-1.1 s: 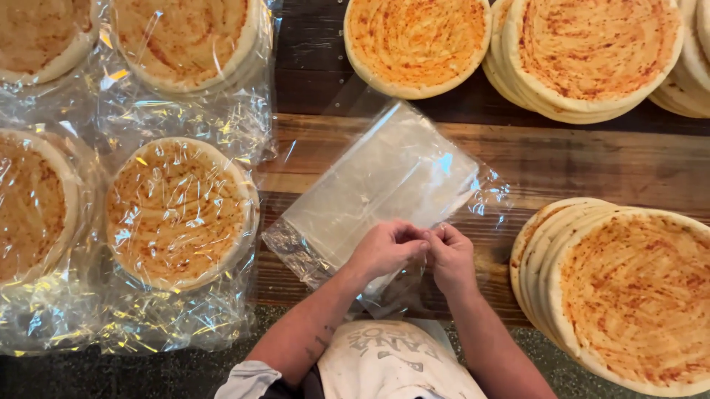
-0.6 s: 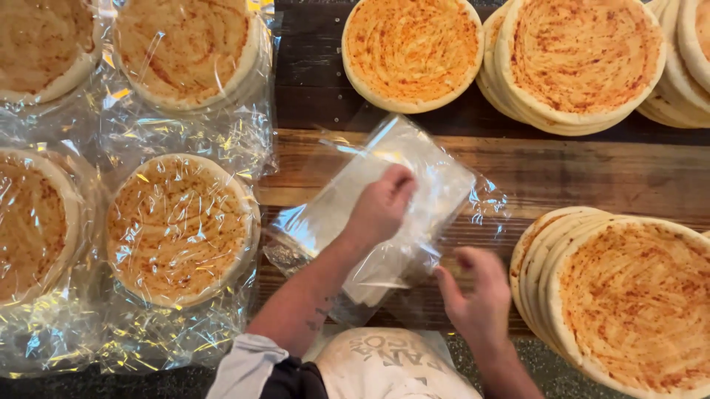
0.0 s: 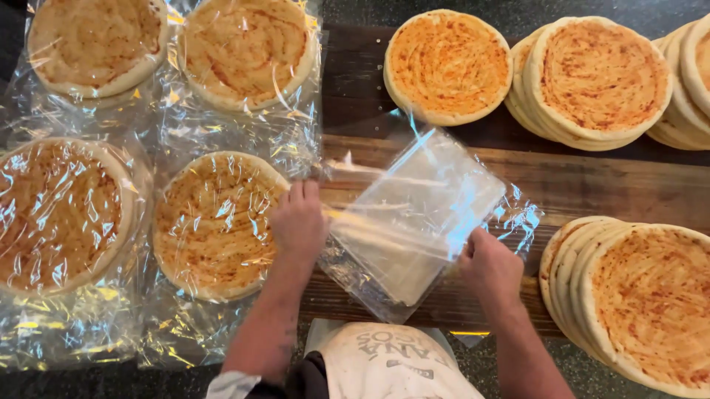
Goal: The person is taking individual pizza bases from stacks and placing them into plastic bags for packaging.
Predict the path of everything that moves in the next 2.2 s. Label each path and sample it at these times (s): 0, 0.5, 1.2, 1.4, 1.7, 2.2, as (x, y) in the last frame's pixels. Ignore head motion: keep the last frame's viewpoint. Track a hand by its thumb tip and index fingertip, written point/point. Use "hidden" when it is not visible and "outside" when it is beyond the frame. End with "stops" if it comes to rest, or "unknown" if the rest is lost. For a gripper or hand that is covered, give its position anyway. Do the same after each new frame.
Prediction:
clear plastic bag: (405, 205) (418, 199) (422, 193) (416, 204) (435, 190) (433, 188)
sauced pizza base: (448, 65) (448, 65) (494, 35) (556, 140) (424, 295) (401, 264)
left hand: (322, 217)/(315, 196) (365, 231)/(369, 219) (384, 210)/(383, 214) (393, 191)/(391, 196) (396, 196)/(390, 202) (362, 204)/(364, 198)
right hand: (466, 248)/(476, 254) (472, 142)/(481, 127) (546, 45)/(564, 16) (663, 226)/(662, 184) (489, 302)/(490, 282) (470, 220)/(479, 223)

